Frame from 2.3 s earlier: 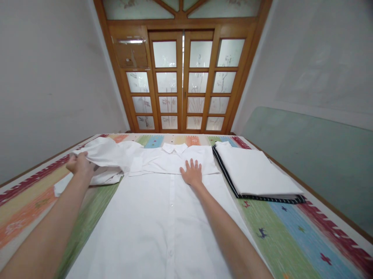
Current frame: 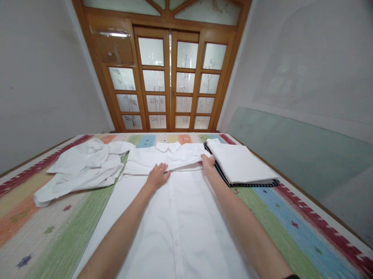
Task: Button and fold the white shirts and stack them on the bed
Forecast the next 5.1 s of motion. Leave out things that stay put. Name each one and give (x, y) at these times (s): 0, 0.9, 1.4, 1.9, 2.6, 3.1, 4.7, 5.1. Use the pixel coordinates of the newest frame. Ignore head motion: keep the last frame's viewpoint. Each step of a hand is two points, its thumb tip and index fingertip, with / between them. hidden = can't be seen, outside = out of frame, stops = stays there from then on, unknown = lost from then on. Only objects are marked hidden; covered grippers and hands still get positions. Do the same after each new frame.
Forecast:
white button-up shirt: (173, 198) (171, 195) (171, 193) (172, 193) (172, 193) (171, 193) (169, 188) (170, 189)
left hand: (168, 172)/(169, 167) (168, 170)/(166, 165) (167, 169)/(164, 163) (166, 167)/(160, 160) (152, 165)/(146, 161) (129, 162)/(125, 158) (132, 149)/(134, 147) (132, 150)/(134, 150)

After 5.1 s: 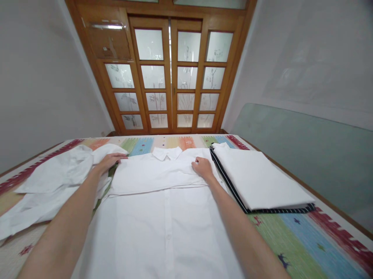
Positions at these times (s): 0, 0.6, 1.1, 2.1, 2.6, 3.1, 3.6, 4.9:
white button-up shirt: (168, 209) (169, 210) (168, 210) (167, 214) (168, 217) (169, 221) (170, 223) (168, 217)
left hand: (123, 160)/(125, 158) (123, 162)/(124, 162) (125, 161)/(128, 158) (140, 175)/(135, 168) (144, 192)/(143, 174) (127, 194)/(136, 181) (114, 194)/(123, 180) unknown
right hand: (194, 163)/(195, 164) (195, 164)/(196, 165) (197, 164)/(198, 166) (200, 161)/(204, 163) (211, 162)/(207, 156) unknown

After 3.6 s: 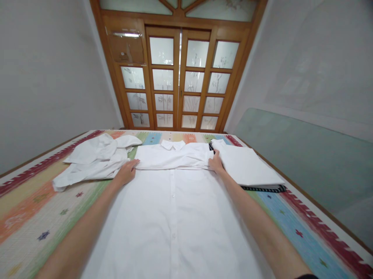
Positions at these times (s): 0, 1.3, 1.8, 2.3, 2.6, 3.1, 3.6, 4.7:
right hand: (212, 161)/(214, 151) (212, 161)/(209, 157) (213, 161)/(210, 158) (209, 161)/(205, 157) (189, 168)/(186, 161) (199, 164)/(199, 159) (200, 163)/(201, 160) (200, 163)/(203, 158)

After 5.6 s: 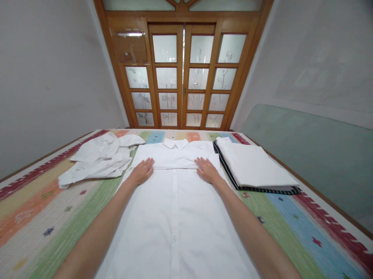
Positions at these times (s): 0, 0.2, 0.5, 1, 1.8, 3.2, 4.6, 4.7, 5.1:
left hand: (151, 168)/(154, 162) (154, 169)/(156, 162) (153, 169)/(155, 163) (156, 189)/(157, 175) (173, 223)/(178, 194) (128, 170)/(129, 166) (138, 153)/(143, 149) (138, 153)/(143, 150) (139, 155)/(142, 155)
right hand: (198, 169)/(195, 161) (198, 169)/(194, 161) (198, 170)/(194, 162) (201, 184)/(197, 173) (189, 229)/(178, 203) (216, 196)/(214, 183) (213, 199)/(210, 184) stops

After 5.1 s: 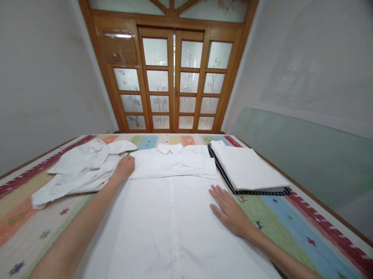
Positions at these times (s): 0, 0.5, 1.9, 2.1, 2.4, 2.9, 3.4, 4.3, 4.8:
white button-up shirt: (172, 198) (172, 202) (173, 206) (173, 210) (173, 210) (173, 211) (171, 212) (173, 214) (174, 221)
left hand: (132, 162)/(134, 162) (126, 173)/(130, 166) unknown
right hand: (212, 206)/(208, 191) (212, 208)/(209, 193) (246, 196)/(243, 191) (245, 201)/(238, 194) (239, 202)/(232, 192) (237, 202)/(235, 201) (240, 199)/(242, 204) (228, 186)/(229, 189) (230, 196)/(231, 199)

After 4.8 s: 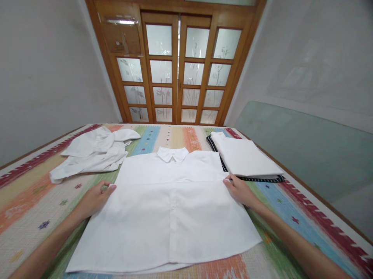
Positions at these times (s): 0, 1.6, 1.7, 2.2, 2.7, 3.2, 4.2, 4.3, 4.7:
white button-up shirt: (173, 200) (173, 204) (173, 204) (174, 194) (175, 199) (175, 189) (173, 185) stops
left hand: (117, 186)/(112, 189) (106, 198)/(108, 193) (106, 199)/(109, 193) (109, 186)/(109, 180) (109, 205)/(118, 181) (104, 191)/(107, 173) (118, 185)/(115, 181) (118, 186)/(115, 183) unknown
right hand: (224, 180)/(226, 183) (236, 204)/(230, 197) (237, 203)/(231, 198) (232, 179)/(229, 177) (233, 196)/(222, 184) (235, 176)/(231, 173) (225, 179)/(224, 172) (225, 179)/(224, 174) (225, 180)/(224, 176)

